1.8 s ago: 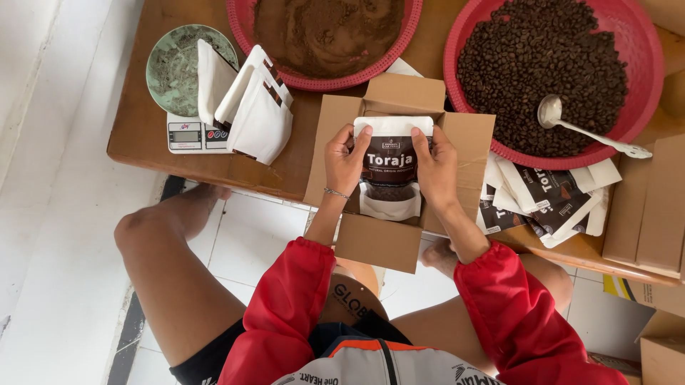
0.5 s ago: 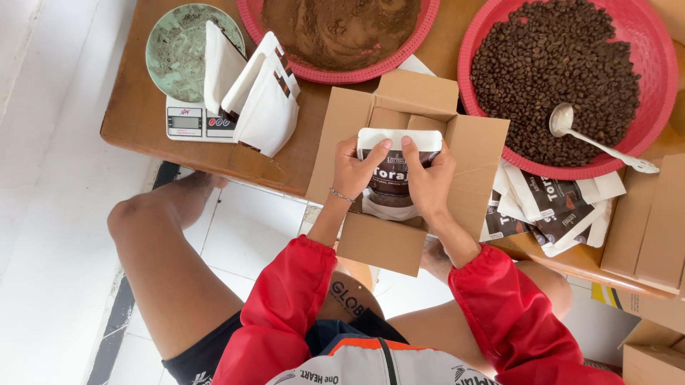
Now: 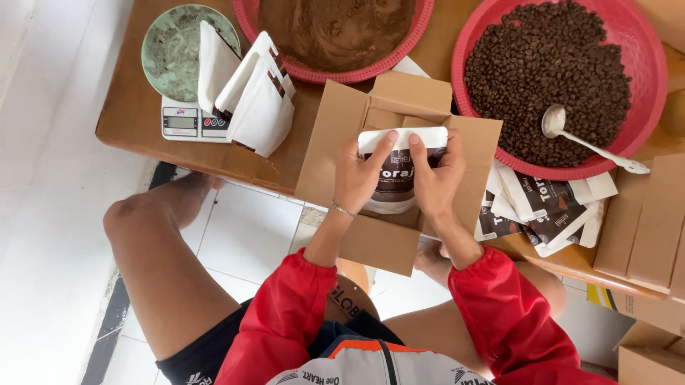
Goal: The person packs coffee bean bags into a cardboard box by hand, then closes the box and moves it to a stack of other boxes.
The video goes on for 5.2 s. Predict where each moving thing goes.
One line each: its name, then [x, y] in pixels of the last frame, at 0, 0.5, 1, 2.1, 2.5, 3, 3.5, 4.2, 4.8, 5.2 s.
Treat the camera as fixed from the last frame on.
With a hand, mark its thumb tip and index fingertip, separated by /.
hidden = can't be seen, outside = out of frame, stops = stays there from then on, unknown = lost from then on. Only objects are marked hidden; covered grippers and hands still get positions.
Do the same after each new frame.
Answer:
white and brown Toraja coffee pouch: [397, 171] [402, 177] [398, 177] [394, 178] [365, 175] [376, 187] [393, 169] [408, 180] [391, 172] [396, 169]
left hand: [394, 138]/[393, 143] [393, 152]/[394, 160] [389, 155]/[391, 162] [366, 167]/[375, 168] [330, 182]/[334, 162] [333, 214]/[360, 188] [375, 172]/[393, 160] [387, 177]/[379, 148] [362, 137]/[364, 142] [373, 130]/[375, 130]
right hand: [418, 138]/[425, 141] [423, 148]/[436, 143] [416, 150]/[429, 143] [429, 156]/[440, 137] [454, 175]/[462, 184] [428, 183]/[421, 185] [390, 196]/[392, 151] [429, 169]/[428, 157] [468, 165]/[486, 173] [448, 157]/[452, 154]

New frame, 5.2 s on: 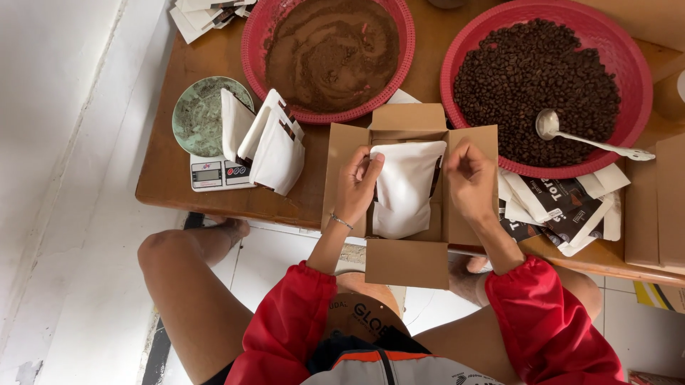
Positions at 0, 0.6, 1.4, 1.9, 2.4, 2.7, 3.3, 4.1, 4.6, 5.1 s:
left hand: [377, 158]/[380, 157] [373, 145]/[387, 143] [365, 157]/[379, 163] [385, 160]/[386, 163] [389, 162]/[389, 159] [389, 165]/[389, 159] [394, 170]/[389, 157] [400, 180]/[396, 160] [400, 184]/[397, 163] [369, 159]/[383, 154]
right hand: [451, 172]/[453, 168] [440, 144]/[432, 129] [436, 143]/[424, 146] [423, 145]/[421, 147] [414, 156]/[428, 138] [416, 154]/[429, 133] [398, 158]/[415, 134] [394, 162]/[403, 135] [395, 156]/[405, 132] [435, 152]/[437, 144]

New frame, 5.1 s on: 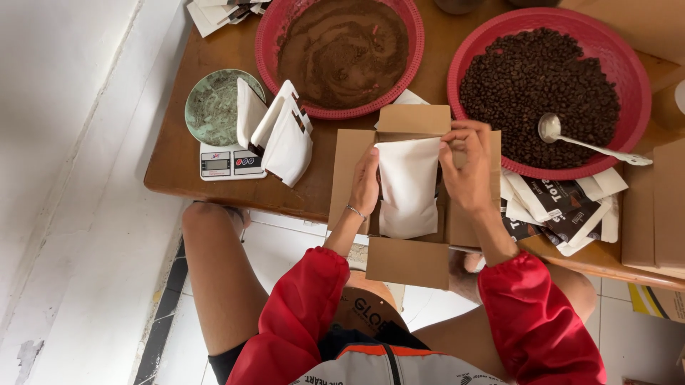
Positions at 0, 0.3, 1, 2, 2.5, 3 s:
white and brown Toraja coffee pouch: [408, 188] [411, 189] [445, 205] [424, 203] [434, 192] [424, 190]
left hand: [375, 153]/[388, 149] [384, 148]/[390, 151] [433, 147]/[434, 153] [434, 161]/[413, 143] [474, 167]/[419, 126] [465, 185]/[404, 134]
right hand: [440, 146]/[442, 138] [434, 165]/[448, 131] [448, 202]/[443, 185] [429, 215]/[433, 210] [438, 206]/[435, 210] [434, 203]/[442, 211]

